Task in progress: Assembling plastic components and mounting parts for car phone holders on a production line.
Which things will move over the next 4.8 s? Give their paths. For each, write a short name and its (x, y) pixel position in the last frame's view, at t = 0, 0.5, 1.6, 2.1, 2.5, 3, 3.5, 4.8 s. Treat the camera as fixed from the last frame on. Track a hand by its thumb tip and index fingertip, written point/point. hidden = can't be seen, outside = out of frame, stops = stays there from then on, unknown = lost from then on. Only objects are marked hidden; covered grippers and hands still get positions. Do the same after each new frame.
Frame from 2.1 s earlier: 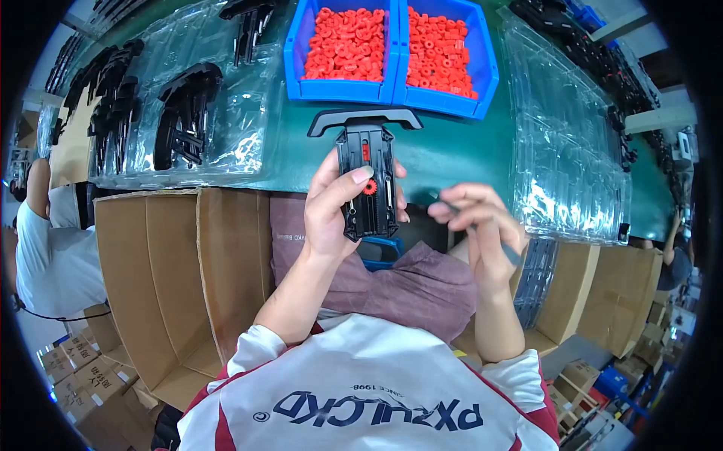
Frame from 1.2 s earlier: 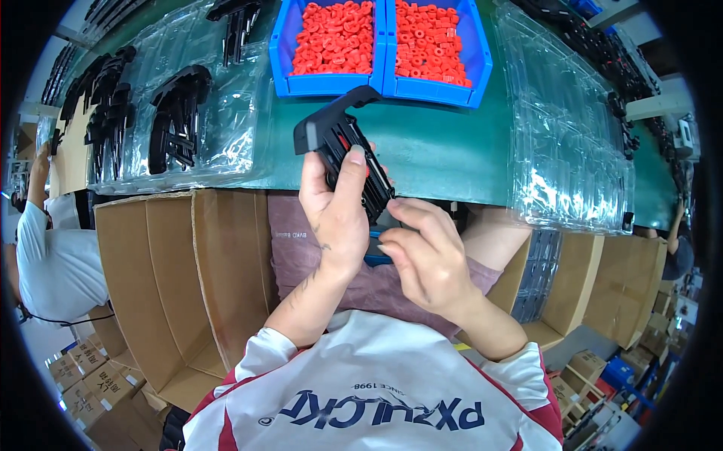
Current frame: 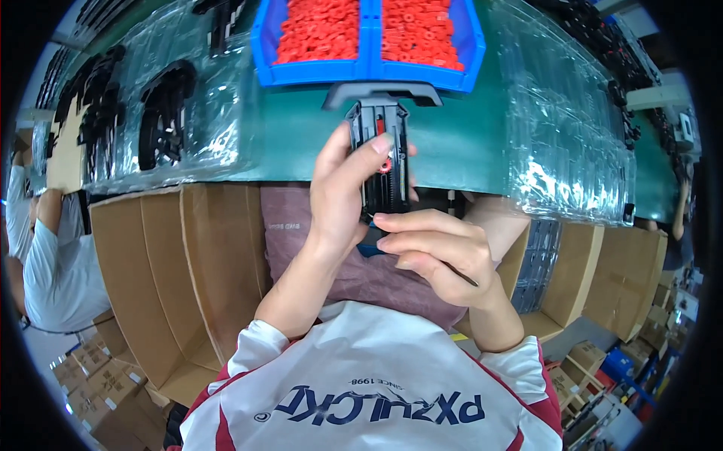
black phone holder assembly with clamp arm: (381, 153) (389, 110) (457, 126) (456, 164) (426, 107) (416, 98) (413, 98) (450, 130)
black tweezers: (452, 268) hidden hidden (454, 299) (533, 315) hidden hidden hidden
short black clamp jaw: hidden hidden (518, 206) (489, 225) (414, 172) (402, 170) (393, 165) (437, 198)
clear plastic tray: (535, 265) (535, 265) (535, 265) (535, 265) (535, 265) (522, 252) (523, 250) (567, 257)
left hand: (380, 145)/(386, 129) (398, 126)/(392, 89) (452, 165)/(446, 104) (460, 187)/(455, 145) (431, 107)/(431, 94) (420, 99)/(422, 77) (414, 99)/(423, 85) (447, 128)/(456, 106)
right hand: (395, 261)/(383, 250) (598, 193)/(599, 158) (496, 247)/(499, 227) (464, 271)/(465, 245) (535, 275)/(544, 267) (504, 262)/(508, 258) (495, 264)/(498, 268) (558, 317)/(562, 322)

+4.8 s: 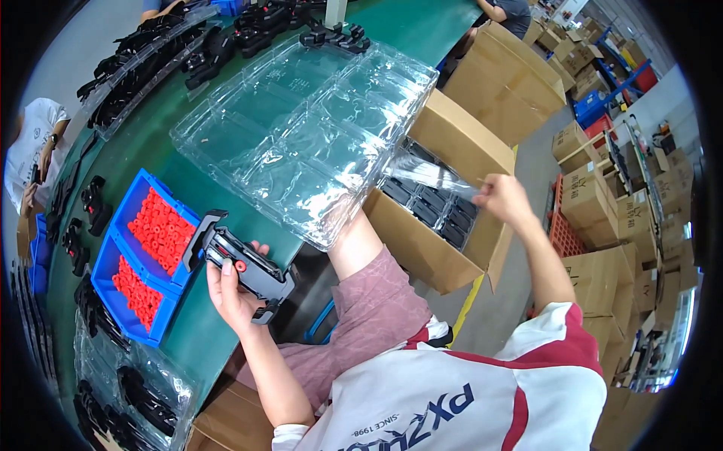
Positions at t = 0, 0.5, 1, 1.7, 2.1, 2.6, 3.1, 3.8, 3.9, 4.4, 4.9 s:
black phone holder assembly with clamp arm: (235, 260) (247, 257) (259, 254) (266, 251) (268, 250) (280, 246) (279, 249) (278, 245) (282, 246) (275, 246) (269, 258)
short black clamp jaw: (277, 298) (284, 294) (295, 286) (298, 285) (302, 286) (309, 283) (309, 288) (308, 280) (311, 279) (306, 277) (300, 289)
clear plastic tray: (427, 174) (542, 151) outside hidden outside hidden hidden hidden hidden hidden hidden
left hand: (229, 266)/(224, 243) (237, 259)/(232, 239) (252, 261)/(244, 245) (258, 257)/(251, 245) (263, 257)/(255, 243) (274, 253)/(265, 239) (274, 255)/(268, 245) (271, 252)/(264, 242) (277, 251)/(272, 241) (269, 251)/(262, 238) (262, 262)/(247, 252)
right hand: (483, 203)/(489, 201) (585, 161)/(586, 157) (534, 40)/(537, 29) (427, 33)/(434, 22) (361, 69)/(369, 59) outside unknown

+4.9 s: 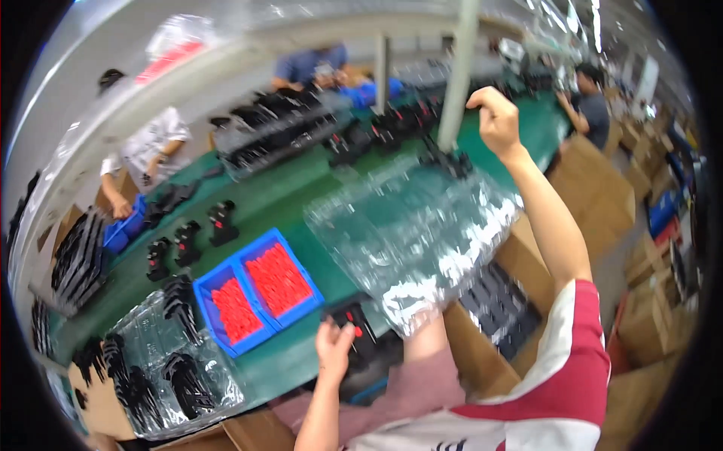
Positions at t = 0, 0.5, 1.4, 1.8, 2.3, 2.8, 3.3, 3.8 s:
black phone holder assembly with clamp arm: (355, 327) (341, 331) (356, 324) (371, 343) (351, 367) (346, 364) (332, 379) (314, 371)
short black clamp jaw: (371, 356) (364, 363) (374, 356) (387, 378) (373, 397) (362, 390) (347, 402) (341, 396)
black cover plate: hidden hidden (496, 308) (459, 318) (355, 370) (348, 368) (338, 386) (320, 374)
left hand: (349, 328)/(338, 317) (337, 330)/(334, 313) (352, 328)/(340, 312) (363, 346)/(350, 327) (347, 378)/(331, 359) (351, 373)/(330, 354) (317, 381)/(310, 366) (291, 373)/(293, 355)
right hand: (484, 107)/(469, 101) (497, 313)/(496, 312) (500, 310)/(505, 293) (464, 323)/(461, 302) (370, 371)/(352, 354) (352, 353)/(352, 346) (354, 390)/(360, 378) (346, 384)/(346, 374)

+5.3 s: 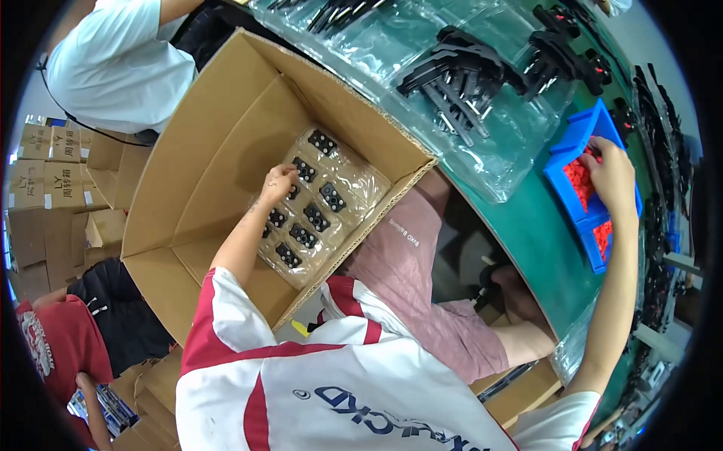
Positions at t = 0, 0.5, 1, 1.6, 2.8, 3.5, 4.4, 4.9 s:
black tweezers: hidden hidden (583, 294) (557, 330) hidden (620, 237) hidden hidden
black phone holder base: (332, 197) (331, 198) hidden hidden (537, 332) (543, 242) (539, 229) (541, 232)
small red plastic insert: hidden hidden (576, 283) hidden (553, 336) (562, 224) (558, 212) (560, 216)
left hand: (294, 174)/(296, 173) (336, 205)/(335, 203) (338, 199)/(342, 194) (331, 144)/(339, 147) (525, 330)/(545, 303) (549, 246)/(561, 205) (547, 224)/(561, 204) (545, 224)/(563, 203)
right hand: (589, 158)/(590, 146) (620, 218)/(618, 204) (568, 283)/(582, 269) (548, 320)/(551, 306) (544, 341)/(554, 338) (612, 241)/(615, 237) (617, 232)/(616, 221) (601, 230)/(602, 227)

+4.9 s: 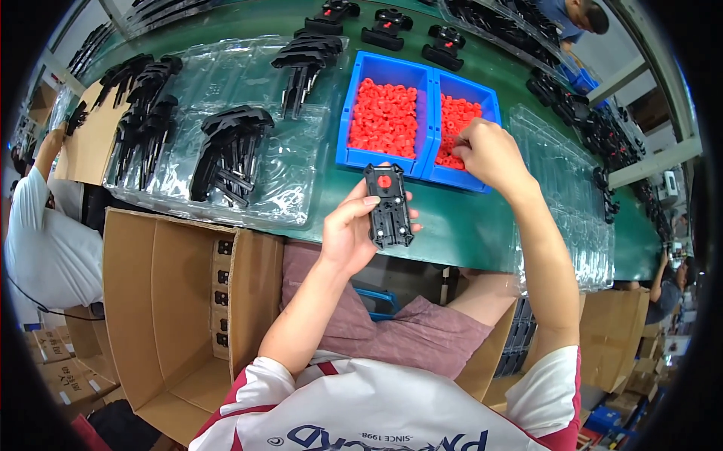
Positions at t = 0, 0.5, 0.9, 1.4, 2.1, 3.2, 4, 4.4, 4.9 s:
black phone holder base: (389, 205) (381, 203) (388, 203) (393, 202) (385, 219) (428, 234) (410, 222) (423, 228) (428, 232)
small red plastic insert: (384, 182) (377, 179) (384, 180) (388, 179) (388, 190) (432, 209) (408, 196) (427, 198) (434, 201)
small red gear: hidden hidden (387, 203) (395, 201) (386, 217) hidden hidden hidden hidden
long black T-shaped clamp arm: hidden hidden (294, 54) (294, 50) (387, 155) (451, 194) (421, 182) (441, 184) (445, 186)
left hand: (367, 202)/(385, 167) (368, 200)/(386, 166) (373, 202)/(393, 171) (373, 200)/(395, 169) (370, 196)/(393, 174) (436, 237)/(436, 204) (417, 220)/(411, 195) (429, 224)/(429, 192) (433, 228)/(438, 198)
right hand: (461, 147)/(461, 144) (406, 194)/(407, 189) (394, 194)/(401, 192) (307, 61)/(311, 57) (425, 157)/(424, 144) (460, 288)/(455, 283) (436, 282)/(433, 272) (464, 280)/(451, 275) (454, 283)/(439, 282)

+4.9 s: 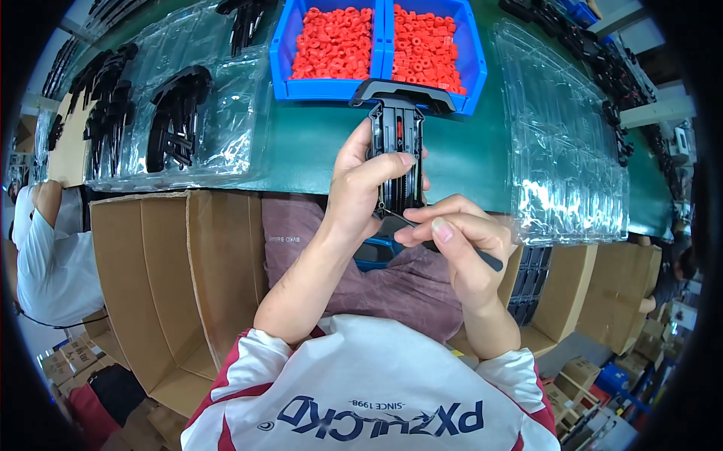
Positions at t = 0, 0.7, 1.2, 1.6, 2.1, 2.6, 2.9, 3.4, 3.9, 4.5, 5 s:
black tweezers: (463, 246) (458, 249) (469, 261) (567, 258) hidden hidden hidden hidden hidden hidden hidden
black phone holder base: (396, 167) (397, 168) (407, 164) (403, 153) (419, 167) (411, 170) (414, 167) (410, 165) stops
small red plastic insert: (400, 129) (400, 128) (410, 127) (402, 116) (419, 139) (410, 141) (411, 138) hidden hidden (411, 134) (411, 131)
long black T-shaped clamp arm: (400, 104) (403, 99) (419, 100) (433, 93) (449, 123) (440, 119) (441, 117) (436, 113) (437, 113) stops
bunch of black clamp jaws: (618, 131) (618, 131) (618, 131) (618, 131) (619, 130) (611, 121) (614, 120) (609, 119) (612, 117) (644, 139) (619, 186)
left hand: (401, 161)/(407, 124) (401, 158)/(412, 120) (415, 160)/(421, 122) (417, 149)/(411, 114) (422, 166)/(419, 129) (420, 171)/(411, 133) (420, 169)/(410, 131) (415, 165)/(407, 127) (416, 164)/(409, 127) (418, 164)/(414, 128) (418, 161)/(416, 126)
right hand: (429, 230)/(409, 229) (433, 236)/(411, 237) (435, 248)/(418, 244) (535, 230)/(515, 219) (625, 162)/(629, 144) (605, 125)/(616, 130) (611, 126)/(624, 132) (606, 126)/(620, 137) (609, 122)/(622, 139) (635, 132)/(636, 148) (607, 198)/(622, 196)

